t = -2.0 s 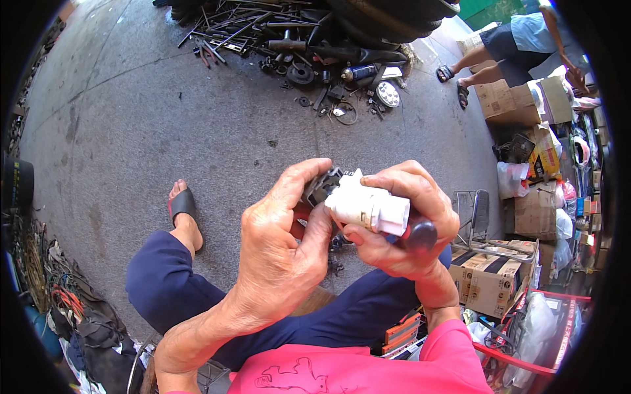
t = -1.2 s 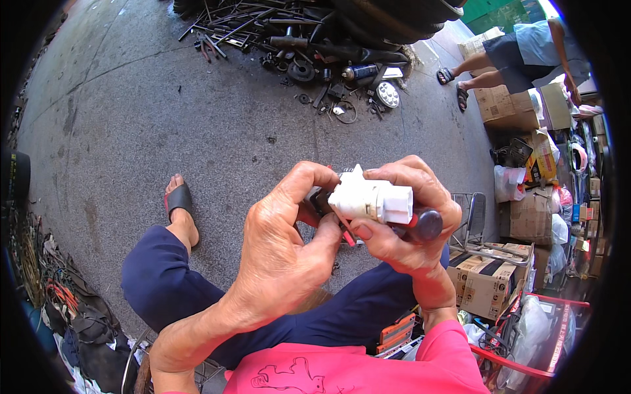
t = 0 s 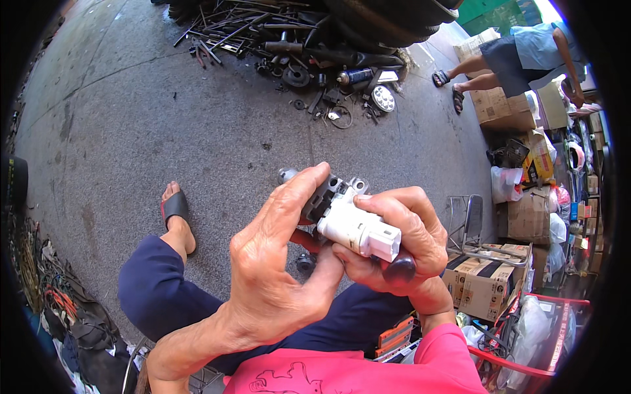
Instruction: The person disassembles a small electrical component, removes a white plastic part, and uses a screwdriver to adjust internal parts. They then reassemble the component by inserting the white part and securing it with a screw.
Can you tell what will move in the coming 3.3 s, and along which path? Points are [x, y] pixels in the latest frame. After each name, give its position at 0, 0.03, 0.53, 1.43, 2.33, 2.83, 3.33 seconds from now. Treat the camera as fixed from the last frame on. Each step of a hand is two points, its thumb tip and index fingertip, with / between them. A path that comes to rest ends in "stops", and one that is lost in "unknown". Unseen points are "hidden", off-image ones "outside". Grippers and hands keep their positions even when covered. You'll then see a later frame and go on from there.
white plastic cylindrical switch part: [357, 228] [357, 226] [357, 211] [342, 207] [373, 206] [385, 206] [363, 212]
gray metal lock housing with pin: [323, 200] [323, 200] [317, 201] [332, 255] [337, 254] [338, 245] [340, 257]
screwdriver with red and black handle: [398, 267] [398, 266] [403, 244] [398, 209] [435, 211] [444, 207] [419, 215]
left hand: [330, 245]/[323, 169] [332, 246]/[323, 169] [328, 240]/[320, 175] [306, 213]/[327, 197] [315, 226]/[338, 210] [320, 220]/[339, 205] [322, 223]/[339, 218]
right hand: [332, 248]/[359, 200] [333, 247]/[360, 199] [339, 229]/[360, 186] [346, 210]/[343, 186] [386, 209]/[388, 178] [389, 184]/[409, 172] [349, 212]/[382, 190]

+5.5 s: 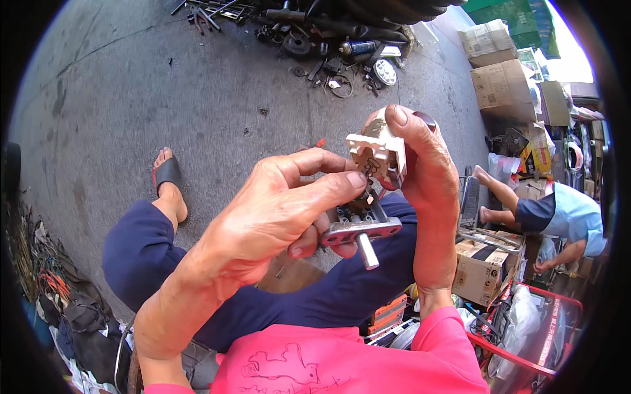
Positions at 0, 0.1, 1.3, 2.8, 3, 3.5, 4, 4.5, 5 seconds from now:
white plastic cylindrical switch part: [379, 151] [377, 152] [375, 174] [339, 164] [339, 175] [354, 164] [361, 179] [353, 181] [366, 189]
gray metal lock housing with pin: [361, 219] [360, 220] [335, 155] [338, 217] [333, 228] [337, 218] [330, 220] stops
screwdriver with red and black handle: [422, 123] [422, 124] [431, 203] [405, 161] [397, 164] [408, 166] [414, 181] [403, 187] [416, 195]
left hand: [355, 179]/[358, 179] [357, 179]/[359, 181] [346, 192]/[335, 126] [327, 179]/[342, 169] [323, 188]/[338, 182] [312, 196]/[331, 175] [317, 188]/[334, 180] [319, 183]/[335, 178] [317, 184]/[341, 182]
right hand: [395, 110]/[376, 128] [392, 109]/[378, 131] [358, 193]/[381, 147] [350, 173]/[351, 149] [350, 183]/[352, 160] [361, 185]/[355, 148] [378, 207]/[352, 162] [364, 211]/[343, 169] [377, 214]/[353, 168]

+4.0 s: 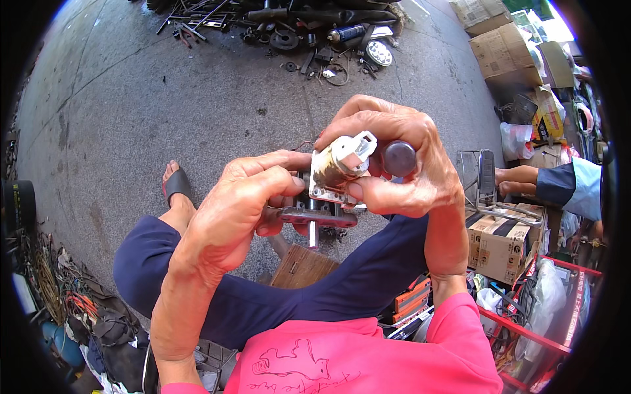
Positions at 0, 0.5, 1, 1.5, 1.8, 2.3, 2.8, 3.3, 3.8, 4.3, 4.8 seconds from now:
white plastic cylindrical switch part: [340, 165] [333, 169] [346, 175] [360, 181] [361, 191] [352, 197] [344, 200] [369, 162] [332, 132] [324, 130] [339, 124]
gray metal lock housing with pin: [315, 211] [313, 212] [311, 209] [316, 200] [311, 179] [306, 164] [307, 161] [312, 176] [322, 196] [305, 192] [315, 187]
screwdriver with red and black handle: [398, 160] [388, 168] [401, 175] [416, 182] [416, 192] [415, 197] [406, 206] [422, 163] [393, 132] [388, 130] [398, 122]
left hand: [296, 181]/[318, 170] [295, 176]/[318, 167] [290, 177]/[323, 171] [290, 192]/[319, 160] [326, 208]/[305, 141] [321, 210]/[286, 113] [321, 213]/[296, 117] [306, 193]/[293, 127] [307, 158]/[307, 137] [296, 144]/[301, 132] [303, 156]/[312, 136]
right hand: [363, 192]/[327, 148] [350, 198]/[320, 158] [364, 200]/[326, 155] [378, 201]/[335, 158] [368, 216]/[332, 165] [348, 209]/[340, 152] [347, 210]/[332, 155] [360, 193]/[349, 140] [338, 158]/[332, 130] [331, 153]/[323, 126] [356, 143]/[331, 125]

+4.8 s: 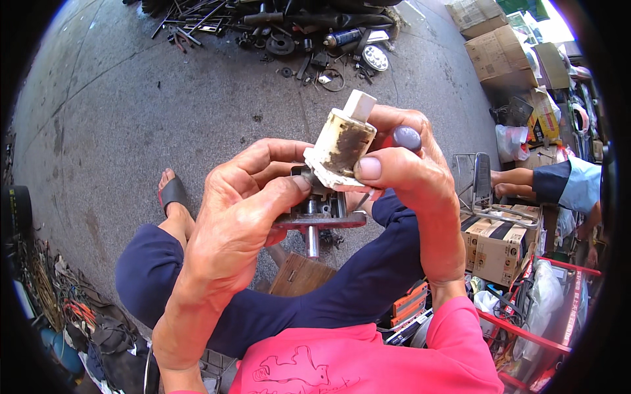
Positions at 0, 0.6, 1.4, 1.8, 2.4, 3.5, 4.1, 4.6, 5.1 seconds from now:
white plastic cylindrical switch part: [342, 144] [354, 143] [366, 155] [373, 156] [376, 168] [341, 273] [324, 281] [335, 288] [366, 298]
gray metal lock housing with pin: [317, 207] [325, 210] [324, 212] [320, 203] [316, 200] [303, 170] [305, 172] [309, 175] [304, 170]
screwdriver with red and black handle: [402, 142] [412, 141] [419, 145] [427, 146] [431, 159] [404, 252] [390, 272] [401, 273] [426, 261]
left hand: [305, 176]/[314, 154] [320, 184]/[326, 162] [320, 183]/[324, 168] [304, 181]/[315, 154] [303, 189]/[309, 156] [281, 156]/[288, 133] [281, 165]/[284, 132] [284, 164]/[290, 132] [272, 156]/[277, 126]
right hand: [360, 165]/[333, 143] [371, 161]/[343, 141] [389, 174]/[331, 146] [393, 177]/[342, 153] [404, 199]/[342, 162] [365, 277]/[336, 250] [352, 287]/[316, 258] [363, 298]/[328, 266] [388, 309]/[343, 274]

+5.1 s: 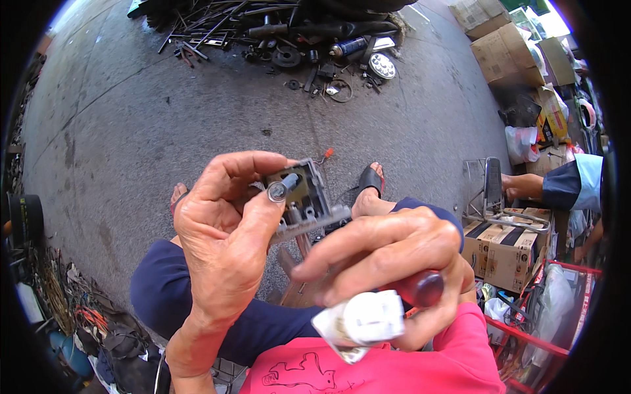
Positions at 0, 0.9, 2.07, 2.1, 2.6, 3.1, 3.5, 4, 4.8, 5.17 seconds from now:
white plastic cylindrical switch part: [359, 322] [324, 267] [344, 191] [339, 191] [321, 195] [327, 198] [329, 198] [329, 197] [339, 192] [338, 202]
gray metal lock housing with pin: [302, 201] [285, 191] [325, 245] [324, 245] [317, 243] [318, 242] [318, 242] [319, 242] [337, 244] [328, 250]
screwdriver with red and black handle: [418, 289] [381, 241] [424, 201] [418, 201] [387, 206] [397, 208] [399, 208] [402, 206] [413, 191] [402, 208]
left hand: [270, 189]/[274, 159] [257, 189]/[258, 157] [308, 219]/[325, 208] [307, 217]/[325, 207] [303, 207]/[316, 194] [296, 207]/[314, 194] [275, 204]/[310, 190] [273, 199]/[309, 189] [332, 224]/[331, 202] [331, 224]/[328, 206]
right hand: [381, 331]/[338, 301] [344, 288]/[302, 240] [353, 220]/[338, 137] [347, 218]/[334, 139] [336, 214]/[321, 157] [343, 220]/[329, 163] [343, 224]/[333, 166] [340, 221]/[336, 165] [339, 217]/[345, 157] [348, 231]/[331, 166]

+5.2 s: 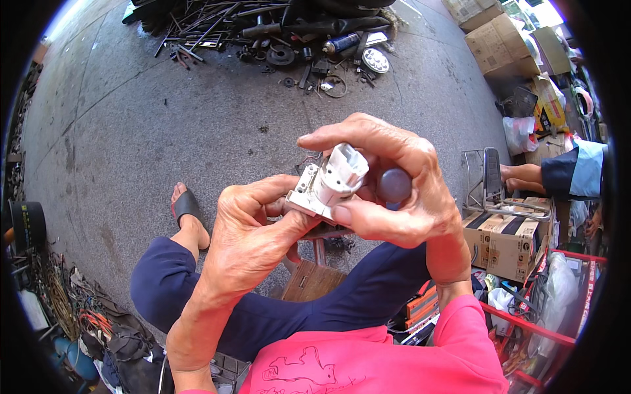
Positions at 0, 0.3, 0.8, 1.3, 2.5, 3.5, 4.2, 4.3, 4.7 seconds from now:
white plastic cylindrical switch part: [330, 182] [366, 153] [346, 142] [337, 147] [330, 177] [359, 184] [375, 169] [383, 165] [388, 160]
gray metal lock housing with pin: [323, 231] [323, 212] [318, 210] [318, 211] [315, 215] [309, 181] [304, 169] stops
screwdriver with red and black handle: [393, 186] [431, 153] [389, 184] [407, 151] [393, 176] [417, 185] [361, 199] [353, 201] [370, 207]
left hand: [325, 205]/[322, 190] [325, 205]/[321, 189] [317, 201]/[314, 189] [312, 195]/[312, 184] [310, 204]/[313, 176] [305, 209]/[312, 171] [310, 203]/[312, 175] [308, 201]/[309, 175] [307, 198]/[308, 173]
right hand: [340, 211]/[322, 147] [362, 167]/[362, 128] [356, 120]/[339, 121] [337, 150]/[346, 140] [326, 189]/[348, 162] [348, 196]/[371, 165] [375, 186]/[389, 139] [388, 173]/[391, 134] [424, 115]/[378, 137]

